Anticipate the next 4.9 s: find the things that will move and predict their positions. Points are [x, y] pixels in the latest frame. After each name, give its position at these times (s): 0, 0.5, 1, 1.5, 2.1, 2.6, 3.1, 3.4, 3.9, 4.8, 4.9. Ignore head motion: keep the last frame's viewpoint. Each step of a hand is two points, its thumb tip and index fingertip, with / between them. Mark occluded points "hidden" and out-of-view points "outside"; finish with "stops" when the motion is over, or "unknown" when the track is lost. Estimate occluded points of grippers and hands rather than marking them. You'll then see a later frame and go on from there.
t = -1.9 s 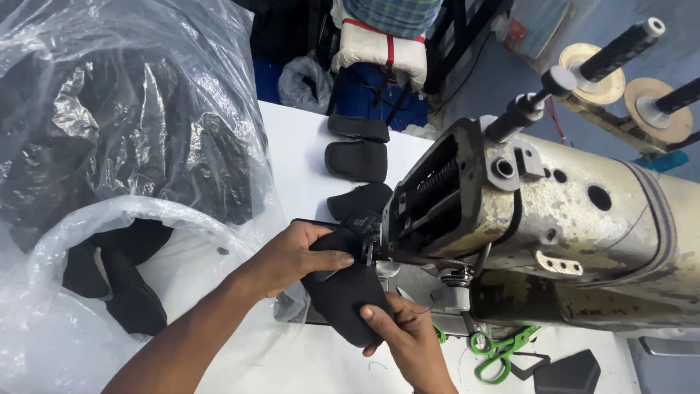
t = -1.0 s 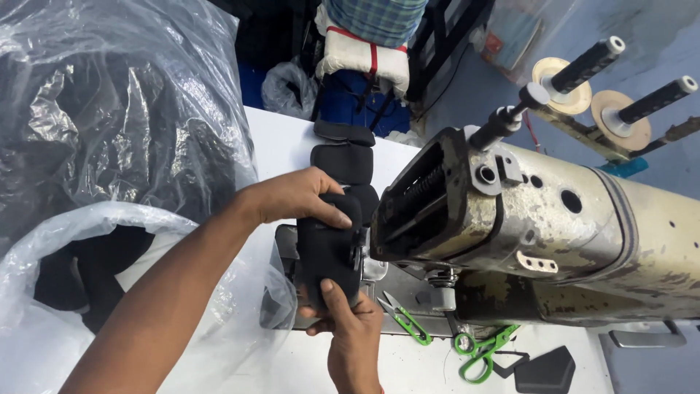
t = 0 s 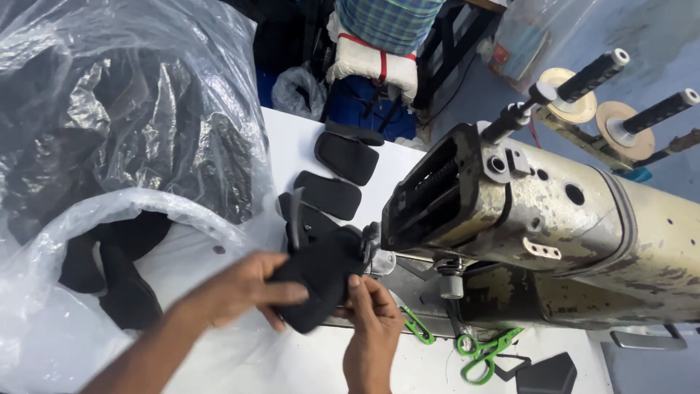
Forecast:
black padded fabric piece: [317, 279] [334, 266] [332, 247] [356, 231] stops
black padded fabric piece: [131, 293] [131, 293] [131, 293] [131, 293] [118, 276] [255, 307] [338, 303] [356, 287] [358, 276] [347, 228] [346, 222]
left hand: [303, 295]/[311, 288] [326, 287]/[332, 286] [329, 265]/[331, 254] [256, 248]/[242, 232] [194, 280]/[165, 251] [247, 327]/[221, 263] [328, 298]/[339, 272] [349, 271]/[354, 259] [354, 253]/[362, 241] [358, 207]/[362, 201] [353, 199]/[358, 192]
right hand: [359, 281]/[349, 282] [351, 306]/[348, 302] [349, 291]/[343, 294] [332, 317]/[326, 318] [307, 339]/[304, 341] [300, 357]/[291, 328] [366, 339]/[362, 316] [382, 311]/[373, 312] [382, 301]/[358, 310] [339, 262]/[317, 269] [340, 256]/[319, 261]

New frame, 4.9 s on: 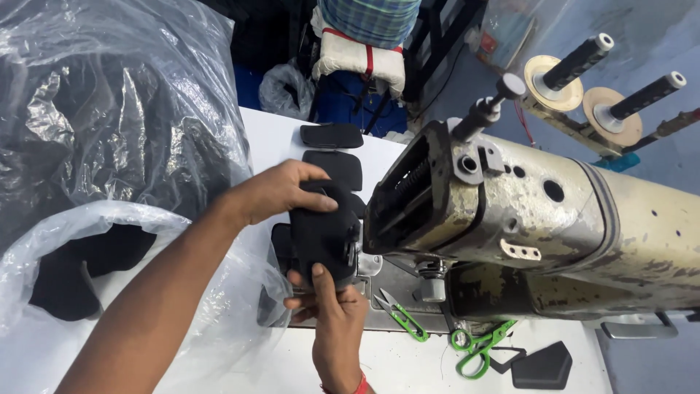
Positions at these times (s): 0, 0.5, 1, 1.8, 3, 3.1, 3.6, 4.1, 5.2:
black padded fabric piece: [325, 233] [295, 255] [313, 287] [320, 261] [337, 246] stops
black padded fabric piece: hidden hidden hidden hidden hidden hidden [127, 258] [286, 355] [334, 319]
left hand: [332, 209]/[339, 201] [279, 249]/[287, 234] [307, 322]/[318, 315] [309, 290]/[314, 273] [203, 198]/[153, 165] [218, 206]/[168, 160] [167, 276]/[160, 248] [232, 371]/[236, 352] [329, 303]/[329, 300]
right hand: [321, 268]/[301, 274] [341, 278]/[325, 295] [350, 294]/[344, 285] [340, 309]/[334, 314] [294, 349]/[295, 351] [295, 348]/[295, 350] [294, 350]/[294, 352] [357, 334]/[299, 339] [377, 338]/[361, 339]

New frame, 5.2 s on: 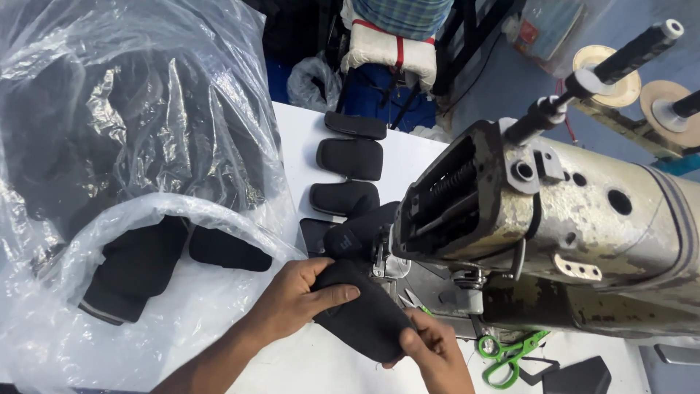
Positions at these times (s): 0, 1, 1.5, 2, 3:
black padded fabric piece: [359, 310] [351, 275] [347, 230] [326, 241] [346, 250]
left hand: [355, 294]/[354, 290] [364, 250]/[363, 244] [361, 206]/[362, 197] [317, 235]/[325, 214] [340, 269]/[347, 261]
right hand: [403, 331]/[385, 332] [362, 301]/[347, 308] [344, 263]/[326, 267] [366, 267]/[348, 282] [369, 291]/[363, 296]

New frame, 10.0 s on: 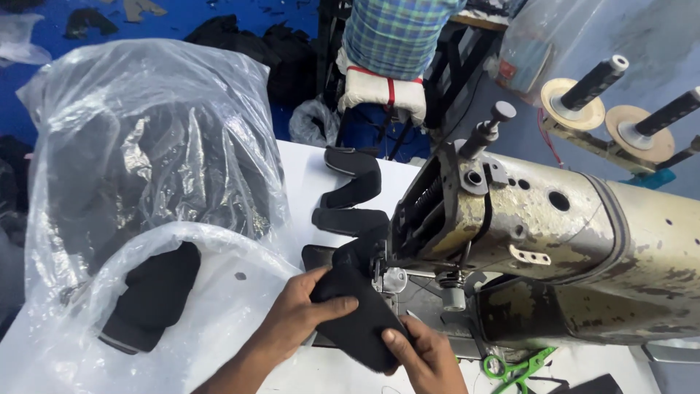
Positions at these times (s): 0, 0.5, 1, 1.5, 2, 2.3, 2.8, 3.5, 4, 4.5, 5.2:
black padded fabric piece: [357, 315] [352, 296] [349, 292] [350, 247] [324, 265] [334, 301] [346, 284] [354, 261] stops
black padded fabric piece: hidden hidden hidden hidden hidden hidden [151, 298] [151, 298] [152, 299] [315, 379] [364, 307]
left hand: [355, 305]/[358, 281] [357, 277]/[359, 260] [360, 269]/[364, 251] [356, 232]/[358, 216] [315, 265]/[315, 251] [320, 317]/[327, 311] [338, 304]/[347, 302] [341, 265]/[335, 257] [199, 324]/[167, 292] [313, 376]/[333, 339] [358, 285]/[361, 285]
right hand: [387, 334]/[382, 338] [376, 319]/[364, 323] [361, 315]/[349, 323] [352, 285]/[340, 296] [367, 287]/[351, 300] [367, 296]/[361, 298] [366, 320]/[366, 314] [341, 335]/[345, 343] [345, 351]/[352, 349] [363, 378]/[363, 345] [391, 330]/[386, 333]

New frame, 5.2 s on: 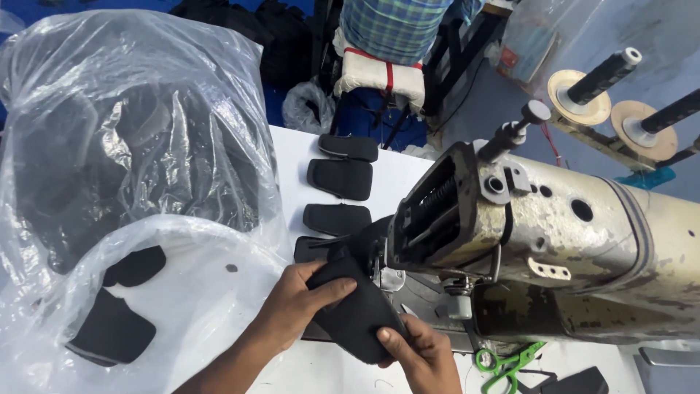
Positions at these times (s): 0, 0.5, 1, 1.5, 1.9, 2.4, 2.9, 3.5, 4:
black padded fabric piece: [355, 309] [355, 293] [346, 269] [332, 246] [315, 274] [332, 296] [333, 268] [343, 270] [343, 270]
left hand: [350, 285]/[353, 284] [358, 259]/[348, 265] [361, 237]/[354, 236] [332, 229]/[332, 220] [300, 266]/[305, 254] [328, 318]/[336, 309] [329, 288]/[337, 277] [270, 280]/[259, 289] [238, 241]/[233, 230]
right hand: [383, 330]/[377, 332] [367, 316]/[358, 321] [347, 300]/[338, 309] [351, 290]/[339, 300] [359, 290]/[344, 299] [367, 306]/[364, 297] [356, 308]/[350, 316] [338, 350]/[336, 352] [337, 356]/[335, 358]

